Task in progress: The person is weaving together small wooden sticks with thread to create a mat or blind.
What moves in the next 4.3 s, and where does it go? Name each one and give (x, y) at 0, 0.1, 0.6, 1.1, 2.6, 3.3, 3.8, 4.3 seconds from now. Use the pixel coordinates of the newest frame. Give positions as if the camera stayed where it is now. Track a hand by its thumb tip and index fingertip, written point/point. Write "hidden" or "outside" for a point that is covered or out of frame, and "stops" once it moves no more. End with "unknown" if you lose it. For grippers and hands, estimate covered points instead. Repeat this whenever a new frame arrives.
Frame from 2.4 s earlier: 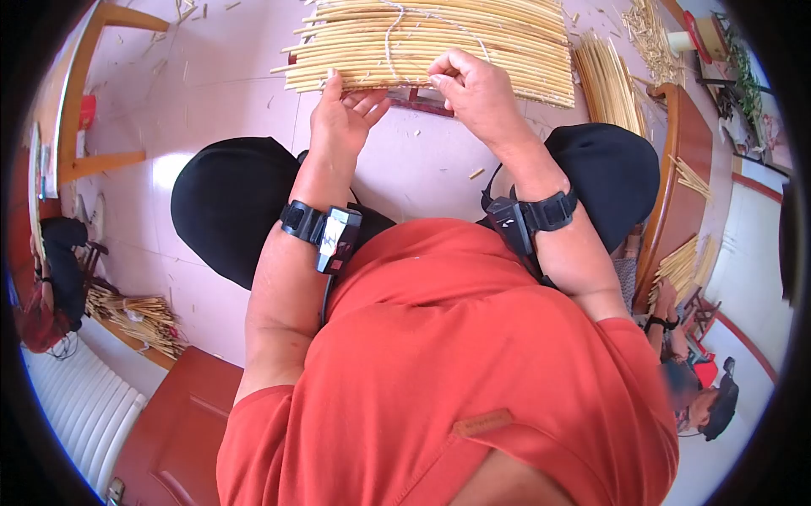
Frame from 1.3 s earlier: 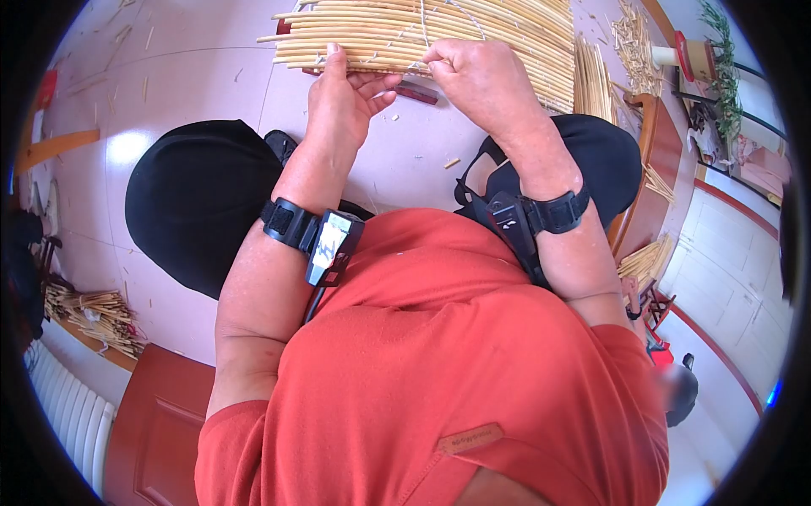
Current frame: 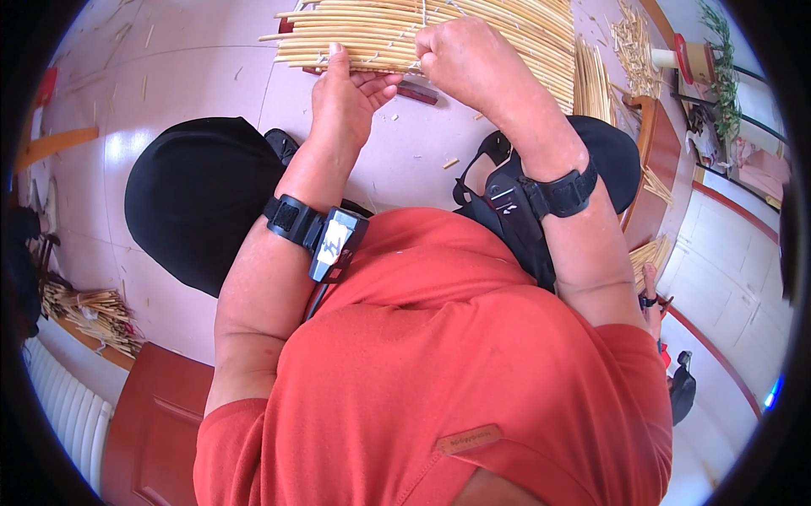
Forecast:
woven stick mat: (418, 20) (417, 20) (417, 19) (415, 19) (420, 14) hidden outside hidden
needle with white thread: (421, 51) (420, 50) (421, 48) (419, 47) (417, 22) hidden hidden hidden
left hand: (333, 47)/(370, 55) (332, 46)/(369, 54) (333, 46)/(369, 55) (332, 49)/(368, 54) (331, 49)/(370, 53) (393, 39)/(403, 36) (363, 42)/(386, 21) (542, 167)/(597, 54)
right hand: (432, 50)/(428, 53) (432, 49)/(428, 53) (435, 49)/(430, 53) (431, 49)/(423, 52) (412, 77)/(412, 62) unknown

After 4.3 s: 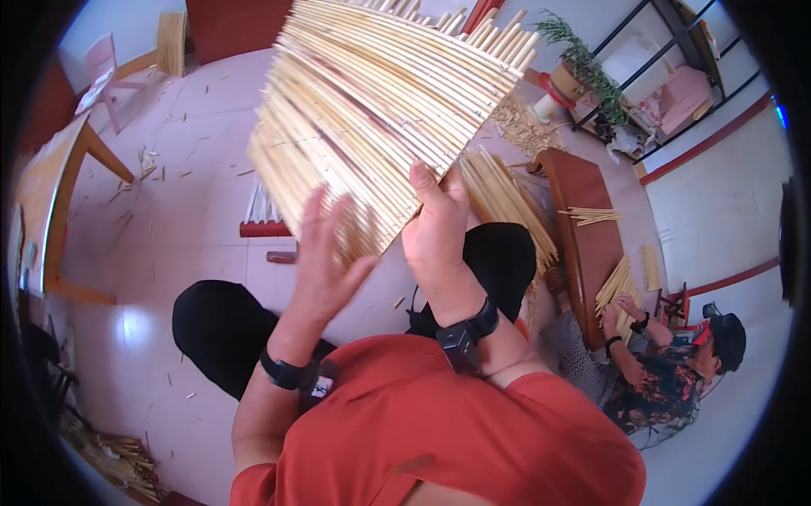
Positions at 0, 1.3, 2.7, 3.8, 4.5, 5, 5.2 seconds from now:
woven stick mat: (374, 120) (404, 222) (400, 226) (387, 217) stops
needle with white thread: hidden (448, 210) (390, 232) (395, 223) (388, 221) stops
left hand: (371, 261)/(344, 199) (270, 290)/(305, 223) (378, 231)/(379, 217) (363, 213)/(360, 196) (361, 215)/(360, 197) unknown
right hand: (415, 163)/(422, 134) (452, 219)/(440, 211) (394, 234)/(393, 253) (403, 233)/(400, 234) stops

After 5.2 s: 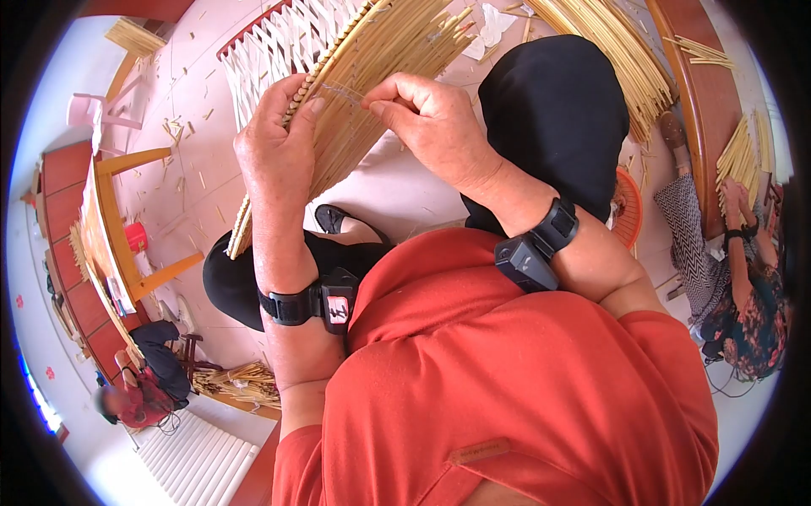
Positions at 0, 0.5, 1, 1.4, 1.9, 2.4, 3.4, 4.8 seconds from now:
woven stick mat: (355, 86) (356, 84) (354, 90) (352, 95) (354, 93) (338, 110) (281, 112) (286, 120)
needle with white thread: (350, 95) (348, 96) (345, 96) (350, 96) (342, 96) (311, 161) hidden hidden
left hand: (312, 103)/(299, 82) (313, 103)/(298, 80) (325, 106)/(311, 81) (322, 108)/(318, 80) (321, 114)/(320, 86) (286, 178)/(271, 140) (314, 165)/(307, 133) (337, 164)/(336, 167)
right hand: (374, 107)/(372, 108) (373, 107)/(368, 107) (376, 112)/(357, 100) (377, 109)/(360, 101) (349, 94)/(354, 104) (350, 176)/(326, 139) (353, 154)/(356, 161) (341, 156)/(348, 163)

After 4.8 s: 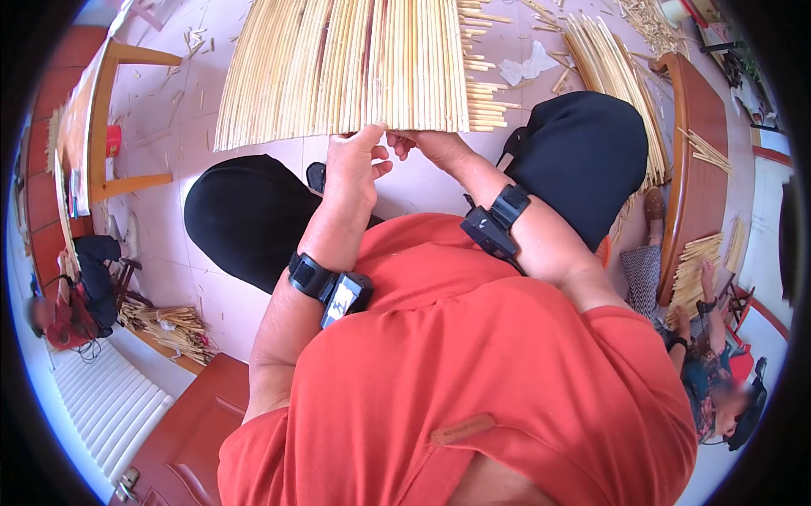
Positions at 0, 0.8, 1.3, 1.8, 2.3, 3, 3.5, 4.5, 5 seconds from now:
woven stick mat: (348, 63) (340, 55) (323, 49) (321, 53) (331, 45) (331, 34) (338, 38) stops
needle with white thread: hidden (406, 134) (370, 120) (273, 38) (385, 55) (354, 95) (341, 70) (324, 57) (334, 65)
left hand: (381, 123)/(378, 125) (366, 124)/(362, 117) (357, 118)/(355, 103) (351, 103)/(351, 100) (370, 167)/(376, 172) (351, 104)/(350, 94) (334, 52)/(338, 64) (336, 60)/(339, 66) (368, 94)/(358, 97)
right hand: (386, 117)/(388, 127) (430, 158)/(428, 147) (365, 110)/(364, 108) (254, 54)/(265, 55) (397, 37)/(395, 21) (363, 89)/(368, 88) (375, 91)/(368, 31) (387, 79)/(373, 35) (386, 77)/(374, 39)

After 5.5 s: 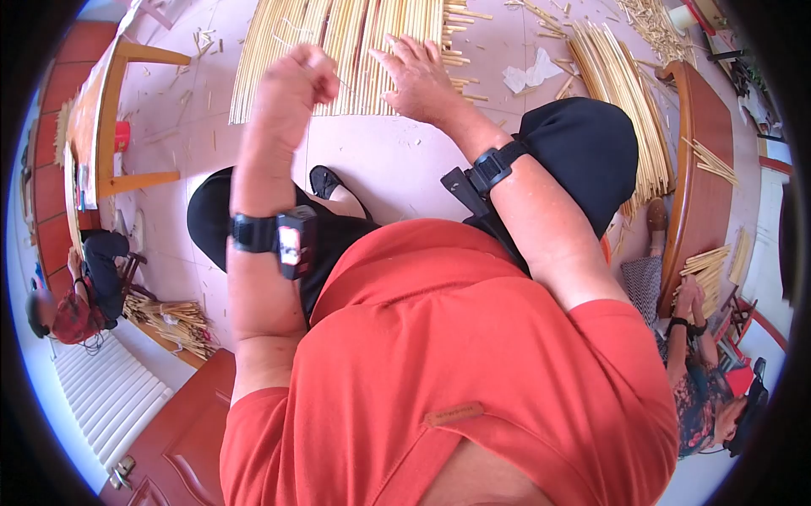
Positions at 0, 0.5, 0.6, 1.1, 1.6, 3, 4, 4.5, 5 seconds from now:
woven stick mat: (345, 48) (345, 48) (345, 48) (329, 62) (325, 58) (325, 32) (465, 138) (461, 131) (444, 131)
needle with white thread: (317, 48) (357, 61) (359, 61) (356, 63) (369, 63) (544, 119) (570, 228) (560, 267) (540, 259)
left hand: (327, 58)/(329, 66) (294, 79)/(295, 76) (336, 120)/(340, 124) (361, 114)/(368, 111) (358, 117)/(357, 114) (295, 124)/(292, 103) (386, 190)/(388, 164) (392, 204)/(400, 181) (387, 201)/(393, 183)
right hand: (391, 88)/(373, 48) (358, 95)/(361, 100) (355, 87)/(359, 95) (341, 75)/(336, 87) (359, 62)/(350, 72) (715, 191)/(711, 189) (686, 279)/(681, 270) (635, 337)/(632, 340) (633, 367)/(636, 372)

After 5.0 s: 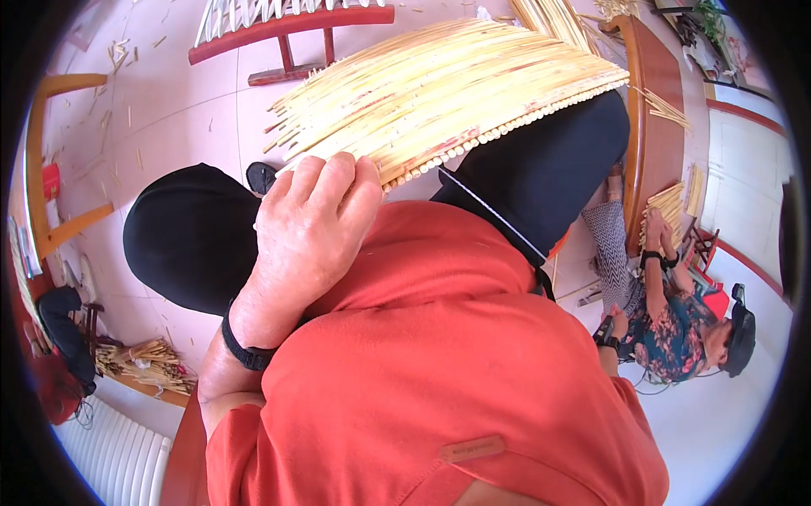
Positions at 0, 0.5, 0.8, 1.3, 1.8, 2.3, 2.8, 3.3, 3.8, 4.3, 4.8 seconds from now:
woven stick mat: (441, 99) (401, 80) (363, 77) (354, 70) (354, 61) (352, 64) (354, 64) stops
needle with white thread: (501, 218) (505, 186) (460, 123) (351, 49) (330, 42) (322, 41) (321, 41) (328, 49) stops
left hand: (359, 193)/(365, 170) (308, 124)/(306, 89) (253, 54)/(248, 38) (267, 41)/(259, 28) (284, 32)/(267, 30) (283, 37)/(267, 35) (283, 38)/(267, 35) (290, 42)/(273, 36) stops
right hand: (612, 308)/(616, 312) (614, 292)/(619, 291) (666, 165)/(665, 141) (368, 47)/(377, 47) (354, 60)/(340, 38) (347, 67)/(325, 30) (344, 66)/(324, 32) (353, 71)/(334, 37) stops

